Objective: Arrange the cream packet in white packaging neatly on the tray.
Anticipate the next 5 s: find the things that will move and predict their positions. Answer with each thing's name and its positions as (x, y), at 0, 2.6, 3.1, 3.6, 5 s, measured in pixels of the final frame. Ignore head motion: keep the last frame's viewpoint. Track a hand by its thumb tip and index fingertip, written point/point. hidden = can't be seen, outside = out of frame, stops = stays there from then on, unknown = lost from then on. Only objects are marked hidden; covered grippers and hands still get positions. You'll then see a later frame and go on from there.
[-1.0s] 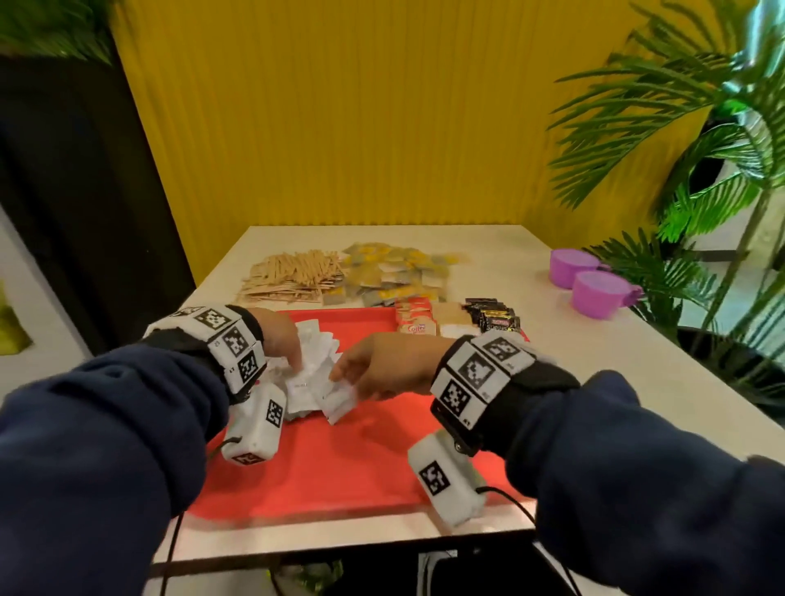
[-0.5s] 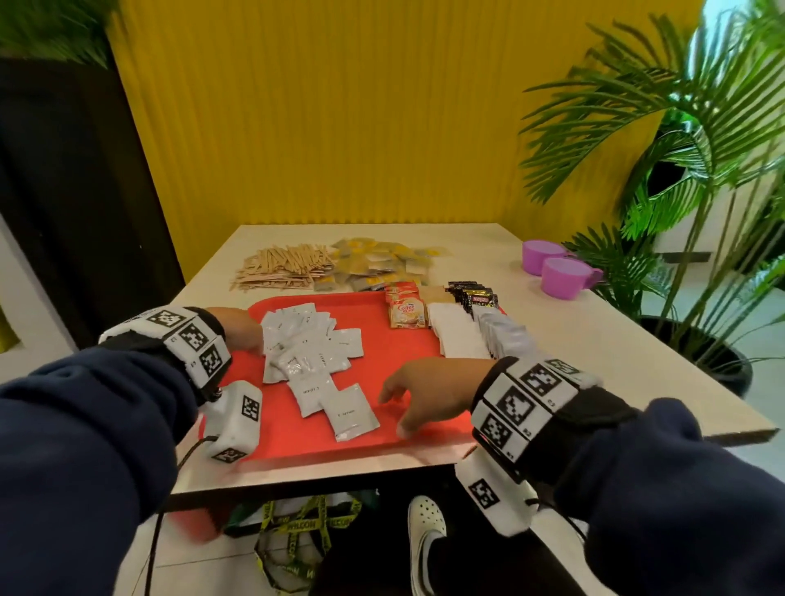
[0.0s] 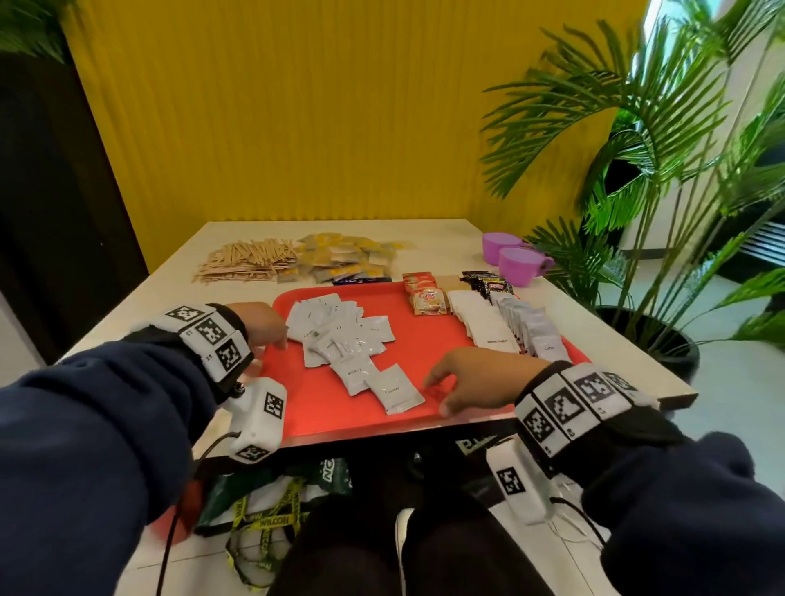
red plastic tray: (405, 356) (409, 318) (417, 307) stops
white cream packet: (395, 388) (395, 388) (405, 379) (408, 352) (415, 254)
white cream packet: (356, 372) (356, 372) (364, 371) (364, 376) (389, 274)
right hand: (436, 412)/(416, 387) (435, 388)/(424, 361) (407, 351)/(388, 326) (412, 323)/(418, 318) (421, 244)/(416, 238)

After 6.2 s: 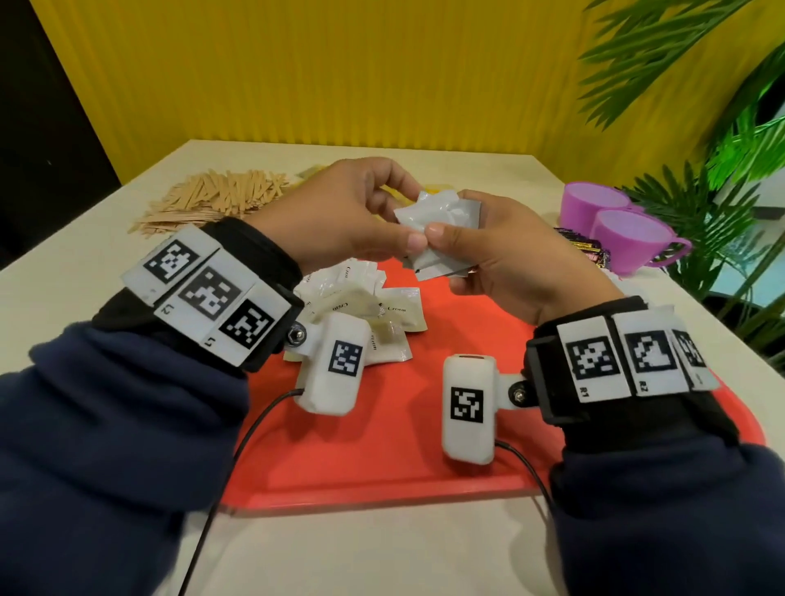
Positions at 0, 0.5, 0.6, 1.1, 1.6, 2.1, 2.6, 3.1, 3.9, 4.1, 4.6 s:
stack of white cream packets: (438, 231) (438, 242) (442, 239) (469, 224) (467, 230) (454, 231) (462, 224) (462, 226) (467, 232) (477, 221) (477, 229)
white cream packet: (389, 343) (389, 343) (389, 343) (390, 346) (388, 266) (434, 242) hidden hidden hidden hidden hidden
white cream packet: hidden hidden hidden hidden hidden hidden (338, 307) (343, 318) (409, 200) (428, 196) (461, 223)
left hand: (432, 251)/(426, 200) (402, 240)/(404, 237) (404, 244)/(404, 246) (372, 334)/(384, 355) (380, 274)/(392, 272) (425, 249)/(429, 239) (373, 287)/(359, 275) (353, 315)/(350, 325) (403, 197)/(389, 190) (413, 205)/(413, 195) (444, 240)/(466, 194)
right hand: (417, 227)/(412, 209) (420, 250)/(412, 216) (422, 246)/(416, 215) (448, 225)/(448, 196) (444, 236)/(431, 205) (431, 224)/(412, 198) (430, 219)/(421, 196) (429, 221)/(418, 198) (434, 206)/(425, 195) (460, 175)/(439, 180) (464, 158)/(437, 191)

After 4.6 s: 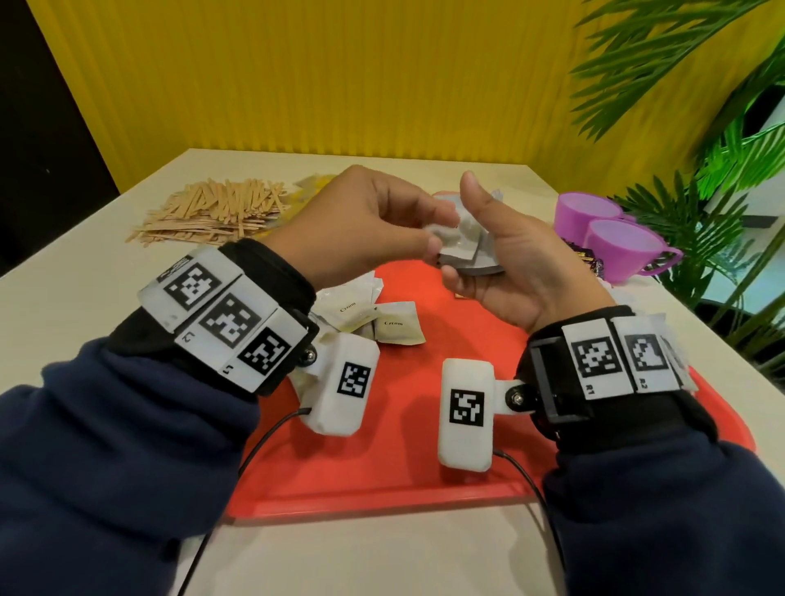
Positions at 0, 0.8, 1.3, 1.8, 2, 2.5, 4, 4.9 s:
stack of white cream packets: (472, 240) (477, 232) (485, 228) (471, 234) (469, 238) (456, 246) (473, 237) (485, 234)
white cream packet: (350, 308) (357, 318) (362, 324) (358, 248) (378, 229) (428, 258) hidden hidden
white cream packet: hidden (343, 382) (343, 382) (343, 382) (343, 382) hidden (330, 395) (334, 401)
left hand: (440, 250)/(462, 205) (365, 346)/(366, 324) (364, 330)/(381, 337) (354, 240)/(369, 238) (376, 241)/(384, 197) (414, 247)/(431, 194) (323, 373)/(340, 348) (335, 374)/(334, 363)
right hand: (459, 171)/(433, 203) (451, 220)/(446, 184) (458, 231)/(454, 185) (448, 245)/(434, 200) (444, 246)/(433, 201) (412, 218)/(408, 214) (449, 251)/(435, 203) (456, 226)/(446, 197)

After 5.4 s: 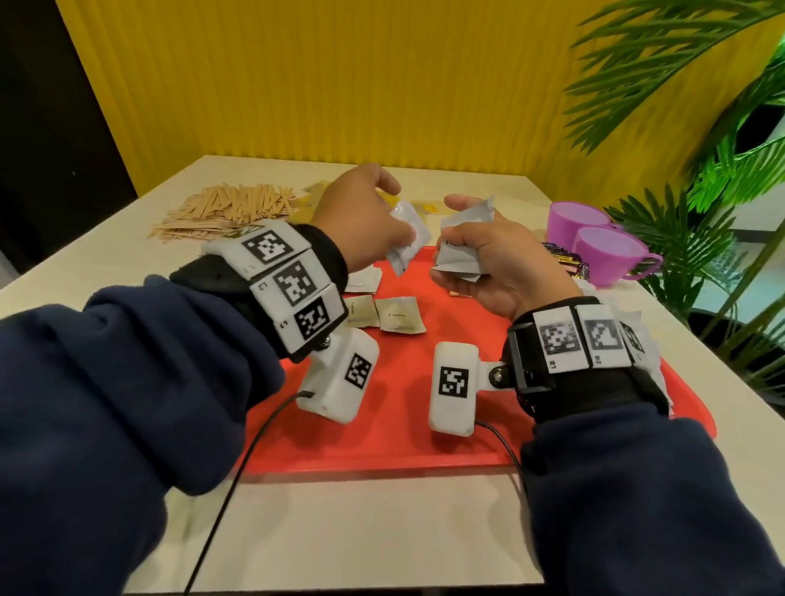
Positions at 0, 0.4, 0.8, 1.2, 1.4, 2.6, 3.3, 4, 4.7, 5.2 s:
stack of white cream packets: (462, 241) (463, 245) (473, 230) (468, 232) (466, 232) (475, 222) (487, 223) (494, 229) (479, 241) (473, 234)
white cream packet: (407, 236) (455, 246) hidden hidden hidden hidden hidden hidden hidden hidden
white cream packet: hidden hidden hidden (335, 330) (333, 331) (466, 216) hidden hidden hidden hidden
white cream packet: (399, 315) (399, 315) (399, 315) (399, 315) (399, 315) (399, 315) (405, 317) (439, 286) (469, 229) (470, 234)
left hand: (414, 233)/(404, 201) (459, 220)/(465, 230) (382, 254)/(396, 231) (333, 333)/(331, 299) (326, 339)/(324, 309) (462, 233)/(441, 207) (413, 302)/(401, 295) (418, 277)/(420, 279) (463, 211)/(452, 209) (434, 221)/(424, 224)
right hand: (439, 233)/(439, 198) (463, 179)/(432, 208) (451, 233)/(454, 196) (446, 227)/(434, 216) (446, 228)/(435, 218) (469, 167)/(445, 190) (459, 215)/(470, 202) (476, 231)/(489, 208) (462, 192)/(446, 213) (443, 232)/(446, 213)

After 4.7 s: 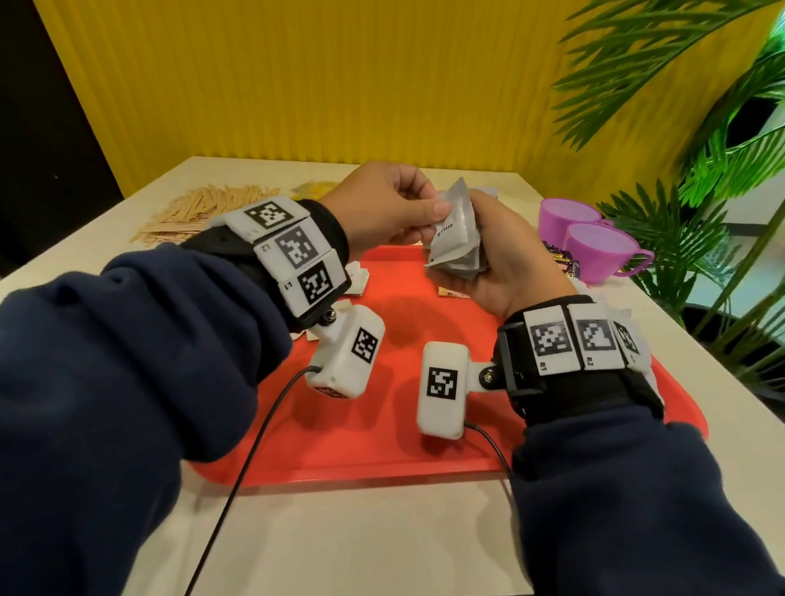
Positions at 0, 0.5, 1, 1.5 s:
stack of white cream packets: (464, 240) (457, 233) (457, 232) (475, 228)
white cream packet: (344, 316) (344, 316) (351, 324) (399, 266)
left hand: (447, 209)/(435, 208) (418, 220)/(407, 223) (349, 325)/(355, 302) (400, 261)/(397, 247)
right hand: (446, 190)/(429, 212) (427, 231)/(429, 212) (430, 227)/(433, 210) (448, 230)/(457, 207)

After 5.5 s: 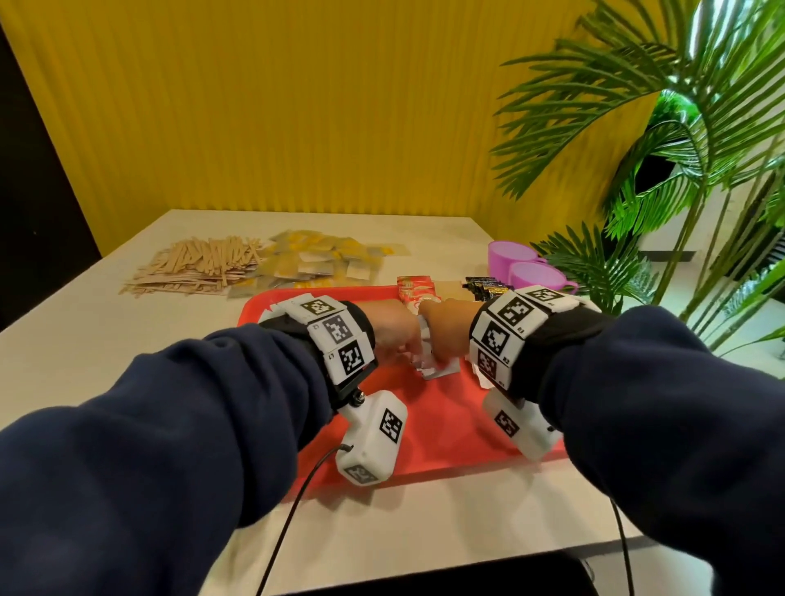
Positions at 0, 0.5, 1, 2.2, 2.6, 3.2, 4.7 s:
stack of white cream packets: (430, 345) (430, 334) (431, 335) (442, 337) stops
right hand: (432, 358)/(423, 330) (439, 353)/(424, 290) (435, 366)/(425, 300) (443, 284)/(452, 298) (437, 270)/(443, 294) (431, 267)/(440, 295) (466, 348)/(451, 349)

